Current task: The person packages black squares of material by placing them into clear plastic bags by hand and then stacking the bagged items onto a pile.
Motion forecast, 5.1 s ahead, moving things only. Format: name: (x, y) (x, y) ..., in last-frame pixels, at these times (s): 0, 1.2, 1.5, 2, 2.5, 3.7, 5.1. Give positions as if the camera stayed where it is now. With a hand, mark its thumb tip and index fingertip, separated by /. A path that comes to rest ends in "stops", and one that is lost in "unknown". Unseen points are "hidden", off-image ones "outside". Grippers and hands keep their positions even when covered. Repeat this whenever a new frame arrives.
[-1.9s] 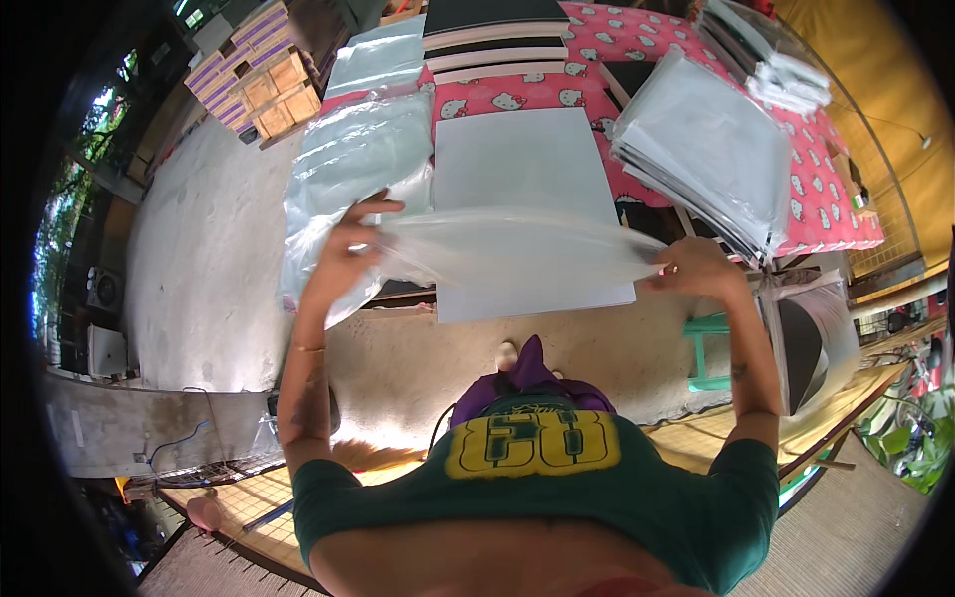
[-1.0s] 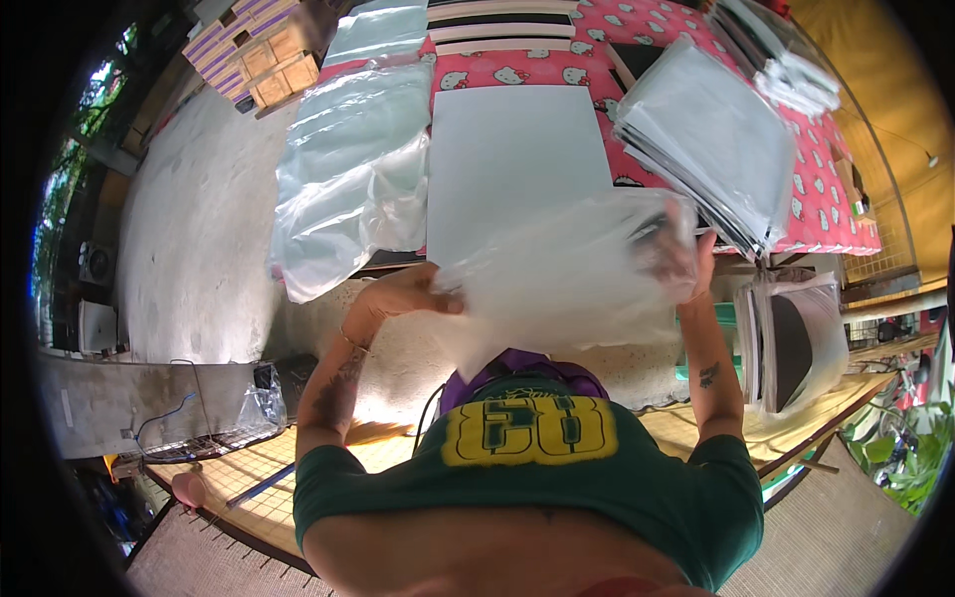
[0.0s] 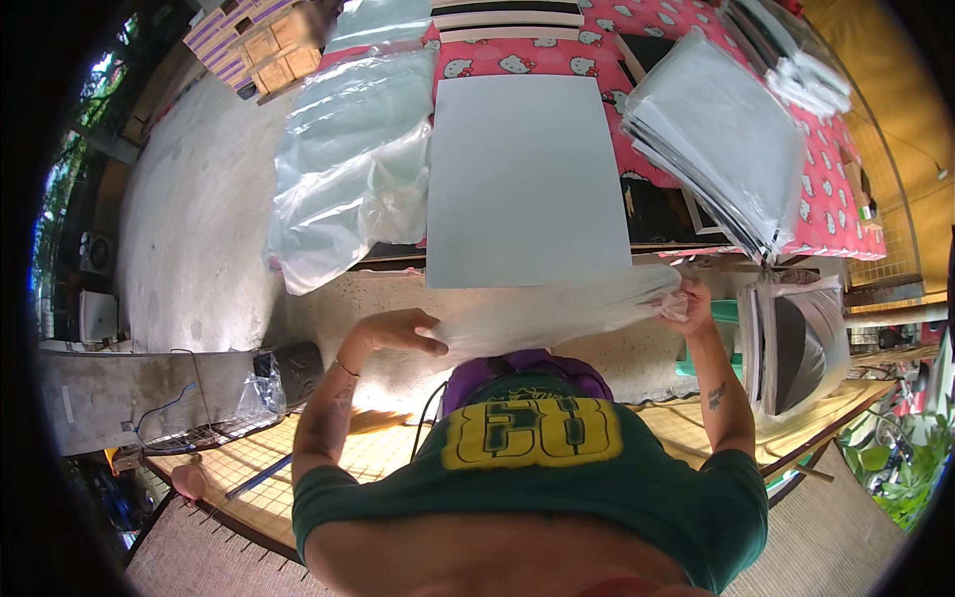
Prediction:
clear plastic bag: (555, 313) (513, 56) outside (590, 17) (760, 94) (722, 120) (721, 132)
black and white board: (525, 176) (510, 68) (526, 19) (588, 34) (745, 117) (725, 122) (721, 136)
clear plastic bag: hidden hidden hidden (351, 151) (351, 151) (351, 151) (466, 142)
left hand: (439, 343)/(438, 344) (289, 69)/(304, 36) (388, 58)/(395, 52) (448, 97)/(440, 99) (658, 79)/(652, 62) (608, 110)/(617, 104) (379, 197)/(363, 188)
right hand: (674, 285)/(646, 277) (771, 99)/(760, 66) (676, 61)/(664, 52) (645, 157)/(648, 147) (798, 197)/(792, 201) (755, 229)/(762, 233) (601, 103)/(587, 99)

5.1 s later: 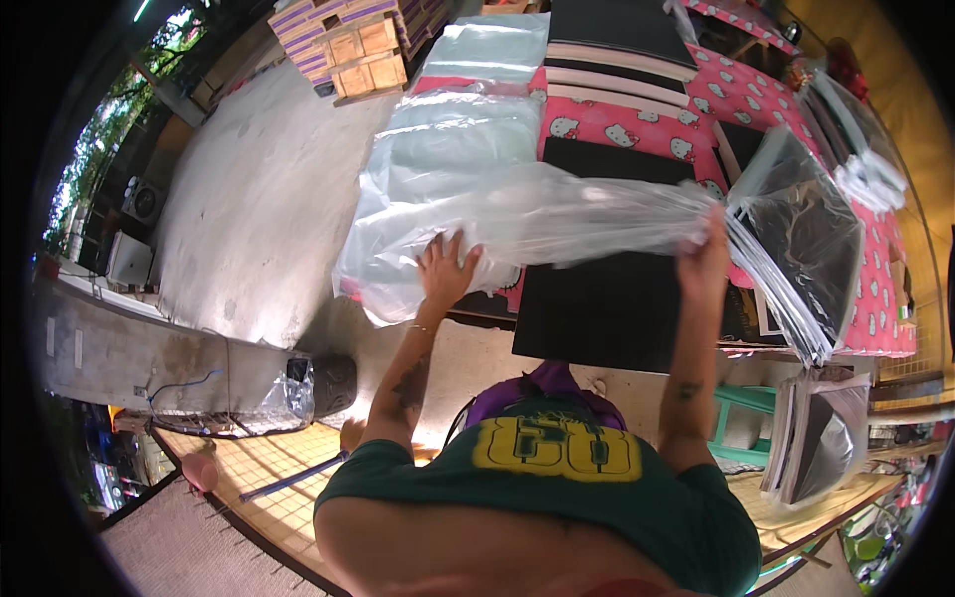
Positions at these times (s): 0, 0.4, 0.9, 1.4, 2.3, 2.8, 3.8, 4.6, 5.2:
clear plastic bag: (575, 216) (606, 215) (616, 313) (668, 327) (634, 373) (647, 365) (602, 380) (651, 83) (669, 111)
black and white board: (609, 276) (609, 276) (609, 276) (609, 276) (609, 276) (609, 276) (608, 280) (646, 127) (669, 118)
left hand: (474, 249)/(458, 235) (575, 243)/(574, 236) (519, 256)/(500, 215) (581, 270)/(596, 257) (581, 386)/(586, 397) (545, 346)/(541, 345) (512, 356)/(503, 330) (484, 60)/(491, 43) (579, 161)/(577, 158)
right hand: (716, 212)/(705, 205) (657, 282)/(640, 263) (711, 363)/(711, 317) (754, 370)/(747, 347) (773, 378)/(753, 370) (762, 365)/(750, 367) (695, 390)/(702, 356) (819, 187)/(812, 173) (730, 243)/(731, 242)

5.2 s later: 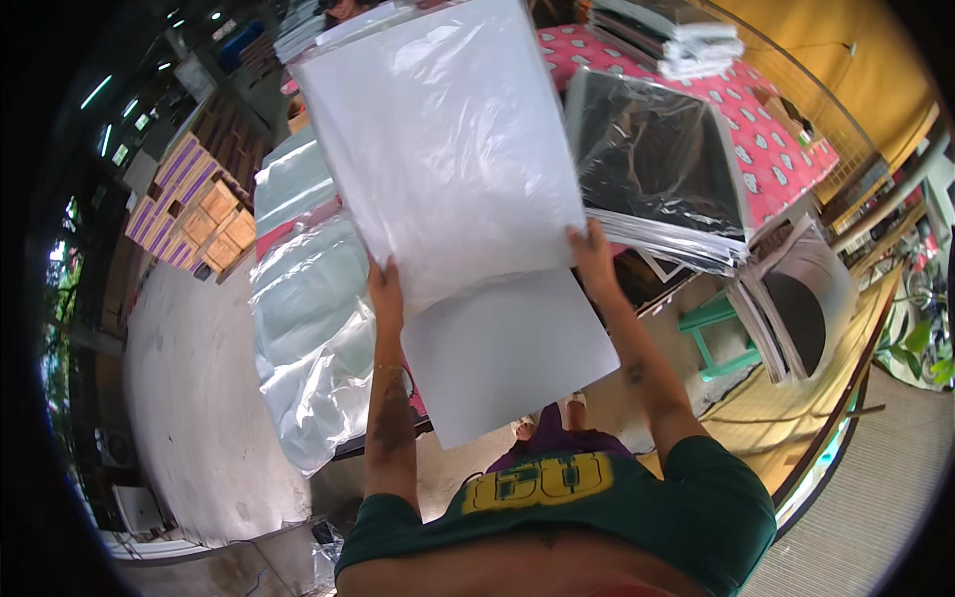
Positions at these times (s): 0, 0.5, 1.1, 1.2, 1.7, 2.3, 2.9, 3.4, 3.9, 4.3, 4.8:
clear plastic bag: (445, 149) (653, 152) (648, 172) stops
black and white board: (448, 157) (653, 155) (649, 175) stops
clear plastic bag: (313, 340) (313, 340) (313, 340) (322, 352) (343, 387) (332, 383) (412, 304) (483, 326) (503, 353) (503, 364) (541, 365)
left hand: (392, 258)/(392, 253) (553, 182)/(551, 176) (340, 391)/(334, 390) (325, 382)/(322, 381) (292, 364)/(297, 361) (300, 343)/(308, 326) (285, 352)/(299, 356) (390, 339)/(381, 331) (409, 343)/(421, 347) (373, 397)/(366, 389) (480, 402)/(488, 377)
right hand: (572, 228)/(575, 225) (736, 214)/(736, 211) (657, 233)/(655, 218) (510, 299)/(495, 296) (374, 366)/(388, 340) (326, 378)/(322, 361) (554, 254)/(527, 250) (570, 303)/(559, 304) (598, 342)/(581, 337) (634, 317)/(601, 289) (635, 301)/(638, 291)

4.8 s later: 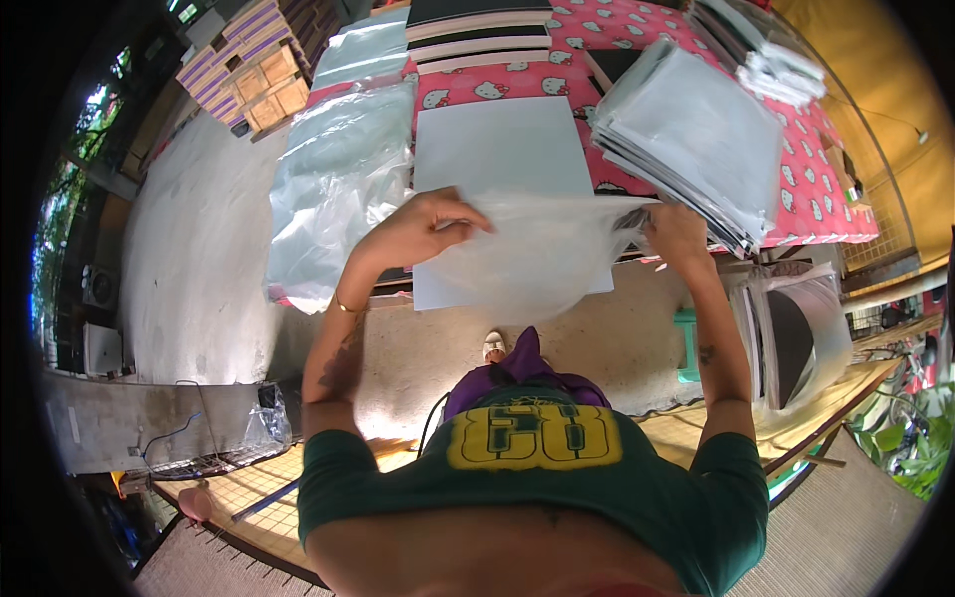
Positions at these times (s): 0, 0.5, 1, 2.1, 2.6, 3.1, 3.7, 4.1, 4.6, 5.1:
clear plastic bag: (537, 251) (550, 300) (492, 267) (516, 325) (502, 315) (476, 27) (632, 56) (703, 111) (674, 111) (674, 111)
black and white board: (504, 187) (504, 187) (504, 187) (505, 212) (500, 228) (489, 62) (627, 69) (700, 121) (669, 120) (669, 120)
clear plastic bag: hidden hidden hidden hidden hidden (338, 195) (338, 195) (338, 195) (338, 195) (424, 192)
left hand: (470, 243)/(486, 226) (432, 275)/(428, 259) (343, 198)/(384, 188) (412, 326)/(403, 304) (380, 317)/(378, 290) (349, 105)/(357, 93) (504, 99)/(507, 108) (604, 111)/(603, 109) (344, 197)/(332, 183) (390, 145)/(373, 131)
right hand: (644, 227)/(650, 221) (686, 229)/(654, 232) (639, 257)/(612, 263) (617, 312)/(619, 283) (637, 304)/(630, 279) (644, 78)/(628, 67) (704, 177)/(700, 180) (762, 205)/(764, 210) (687, 188)/(703, 176) (419, 174)/(414, 164)

